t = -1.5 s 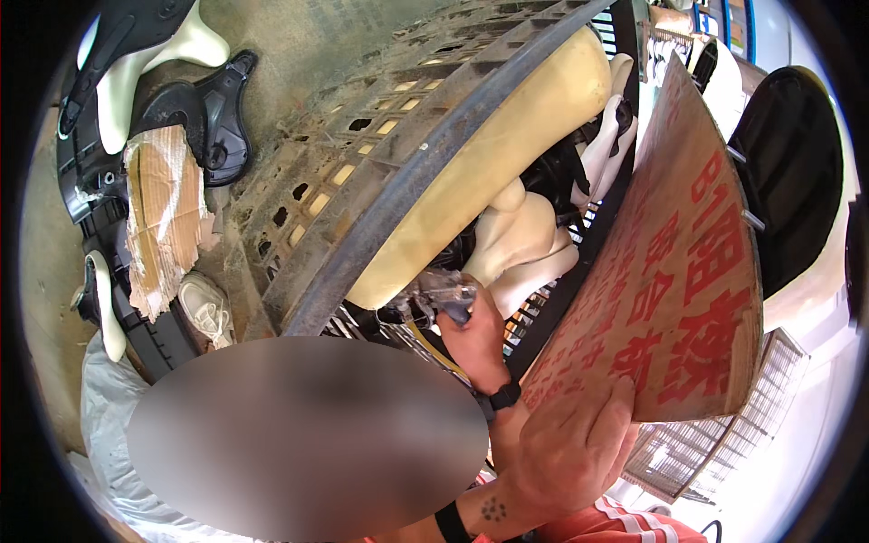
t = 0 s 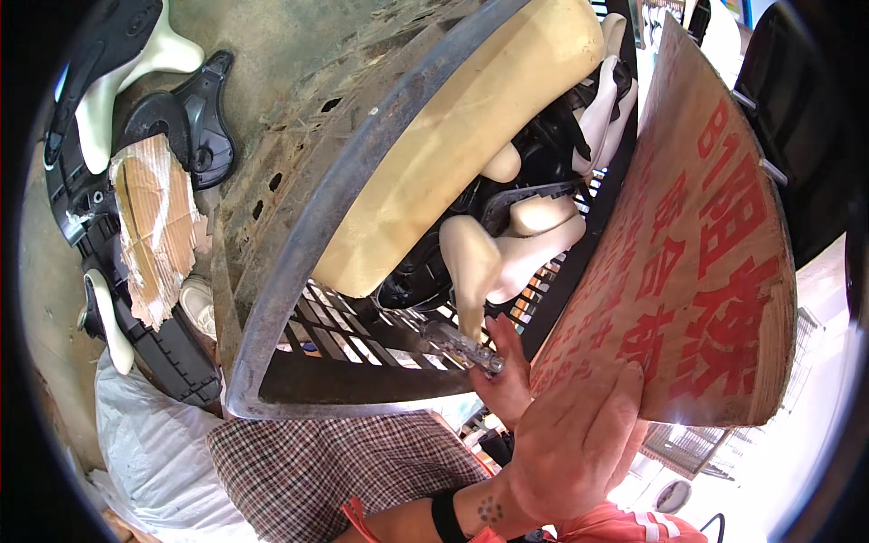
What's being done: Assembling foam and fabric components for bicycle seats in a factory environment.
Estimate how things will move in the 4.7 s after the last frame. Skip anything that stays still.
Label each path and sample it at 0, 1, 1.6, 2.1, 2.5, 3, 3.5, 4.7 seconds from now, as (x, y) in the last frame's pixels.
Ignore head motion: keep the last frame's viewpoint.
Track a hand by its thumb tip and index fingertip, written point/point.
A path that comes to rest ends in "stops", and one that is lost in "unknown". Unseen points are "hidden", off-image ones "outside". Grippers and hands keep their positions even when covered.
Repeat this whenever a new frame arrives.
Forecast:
cardboard sheet with red lettering: (686, 265) (695, 273) (716, 282) (705, 283) (684, 279) (689, 277) (697, 247) (700, 248)
metal spray gun with hoses: (459, 348) (441, 295) stops
black bicycle saddle: hidden (560, 145) (560, 145) (560, 145) (588, 166) (589, 181) (543, 230) (483, 321)
cream foam saddle pad: (470, 265) (427, 274) stops
left hand: (641, 411)/(637, 368) (645, 429)/(650, 379) (664, 433)/(669, 396) (671, 419)/(668, 391) (669, 417)/(667, 394) (672, 417)/(676, 393) (660, 413)/(663, 369) (654, 408)/(650, 361)
right hand: (478, 364)/(491, 327) (502, 185)/(526, 180) (514, 185)/(516, 185) (531, 151)/(550, 145) (525, 130)/(533, 108) (584, 193)/(593, 190) (543, 275)/(567, 263) (513, 297)/(497, 289)

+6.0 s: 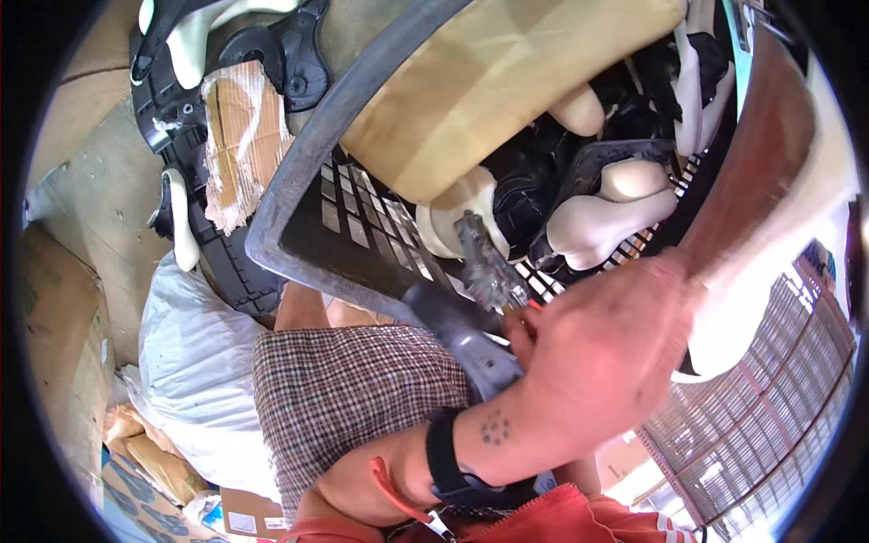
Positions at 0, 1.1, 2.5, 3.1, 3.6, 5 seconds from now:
cardboard sheet with red lettering: (747, 176) (526, 316) (706, 378) (706, 378) hidden hidden
metal spray gun with hoses: (489, 271) (539, 444) (587, 483) (583, 468) (536, 490) (587, 541)
black bicycle saddle: (468, 346) (506, 508) (568, 487) (588, 492) (608, 488) (612, 474)
left hand: (690, 294)/(683, 260) (362, 226)/(364, 239) (593, 475)/(586, 469) (581, 495)/(581, 490) (606, 484)/(607, 480) (613, 469)/(611, 467)
right hand: (496, 381)/(506, 352) (520, 472)/(525, 470) (564, 484)/(555, 482) (574, 480)/(569, 476) (542, 489)/(540, 486) outside

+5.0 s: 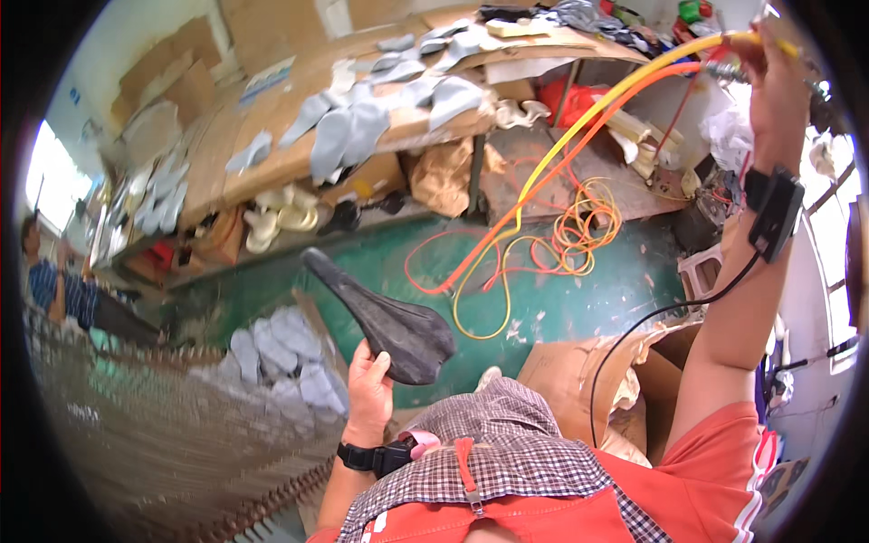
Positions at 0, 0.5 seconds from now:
black bicycle saddle: (394, 326) (439, 130)
left hand: (387, 354)/(387, 331) (433, 149)/(434, 133)

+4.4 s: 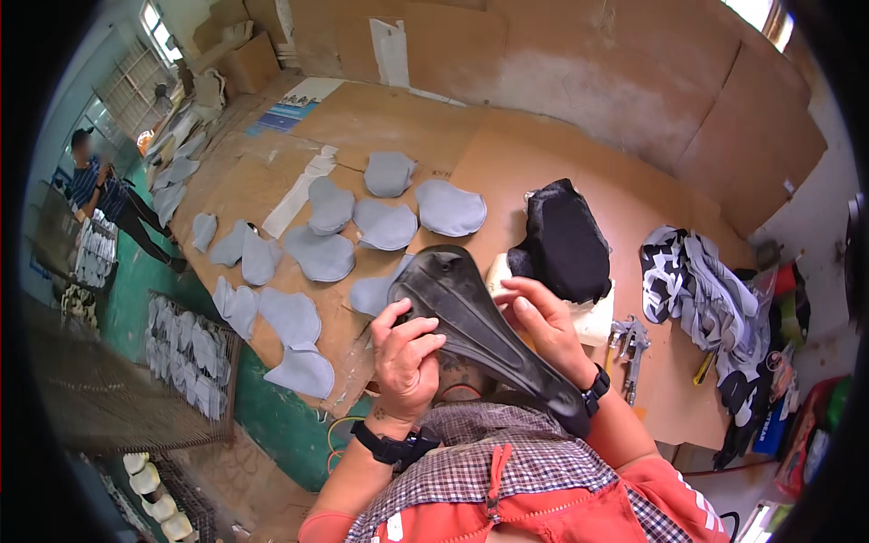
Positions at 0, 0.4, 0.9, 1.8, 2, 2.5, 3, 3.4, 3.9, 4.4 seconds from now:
black bicycle saddle: (468, 319) (491, 295) (655, 337) hidden hidden hidden hidden hidden hidden hidden
left hand: (432, 343)/(440, 340) (455, 330)/(474, 325) (620, 310)/(631, 308) (604, 306)/(600, 298) (629, 307)/(625, 301) (620, 318)/(615, 314) (535, 336)/(533, 327) (452, 347)/(450, 341) (443, 311)/(441, 306) (564, 315)/(560, 309)
right hand: (517, 304)/(502, 288) (567, 357)/(542, 352) (640, 423)/(631, 401) unknown

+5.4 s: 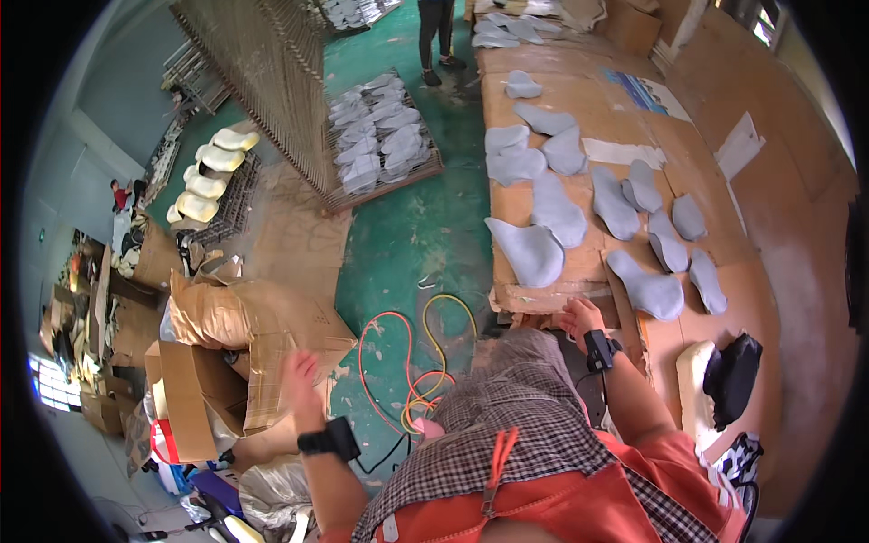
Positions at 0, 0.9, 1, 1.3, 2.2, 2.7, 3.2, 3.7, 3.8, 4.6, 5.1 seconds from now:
gray fabric seat cover: (530, 251) (530, 251) (530, 251) (419, 182) (365, 167) (357, 150) (364, 174) stops
gray fabric seat cover: (515, 159) (515, 159) (515, 159) (515, 159) (496, 131) (394, 102) (368, 142) stops
gray fabric seat cover: (557, 210) (557, 210) (557, 210) (557, 210) (557, 210) (557, 210) (557, 210) (557, 210) (557, 210) (557, 210) (514, 194)
left hand: (300, 357)/(305, 352) (307, 259)/(311, 260) (310, 253)/(314, 254) (367, 227)/(374, 231) (357, 173)/(358, 175) (357, 158)/(354, 159) (365, 186)/(365, 189) (357, 180)/(355, 183) (348, 181)/(346, 184) (429, 146)/(432, 149) (455, 162)/(458, 166)
right hand: (573, 299)/(569, 299) (544, 298)/(553, 294) (533, 276)/(543, 271) (411, 204)/(419, 196) (524, 135)/(534, 136) (402, 108)/(407, 107) (383, 145)/(390, 150) (373, 175)/(379, 181) (372, 180)/(381, 184) (532, 154)/(539, 149) (535, 177)/(539, 182)

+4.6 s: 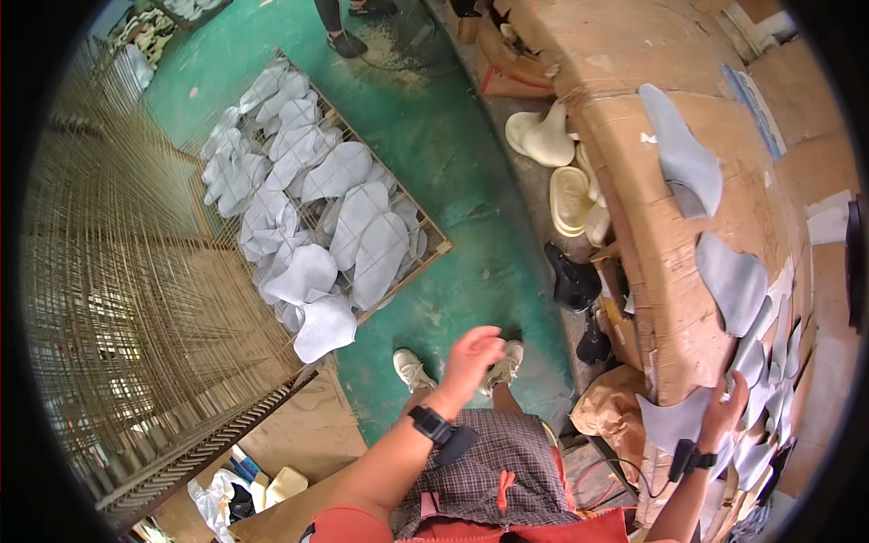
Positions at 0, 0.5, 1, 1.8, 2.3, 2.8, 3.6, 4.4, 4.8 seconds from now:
gray fabric seat cover: (675, 422) (683, 432) (639, 378) (557, 372) (530, 347) (347, 276) (340, 252) stops
gray fabric seat cover: (733, 281) (733, 281) (733, 281) (736, 302) (671, 238) (597, 379) (394, 226) (376, 150) (340, 169)
gray fabric seat cover: (751, 353) (751, 353) (751, 353) (763, 354) (725, 317) (663, 389) (422, 309) (426, 304) (423, 375)
left hand: (496, 345)/(496, 333) (589, 409)/(587, 398) (623, 419)/(616, 393) (547, 380)/(544, 369) (512, 369)/(508, 357) (350, 289)/(337, 287) (406, 299)/(425, 293) (382, 341)/(388, 338) (376, 377)/(380, 372)
right hand: (720, 384)/(730, 374) (711, 416)/(711, 415) (638, 413)/(652, 403) (773, 303)/(773, 296) (739, 243)/(731, 233) (657, 351)/(657, 340) (434, 164)/(429, 165) (375, 110)/(377, 115) (314, 158)/(319, 162)

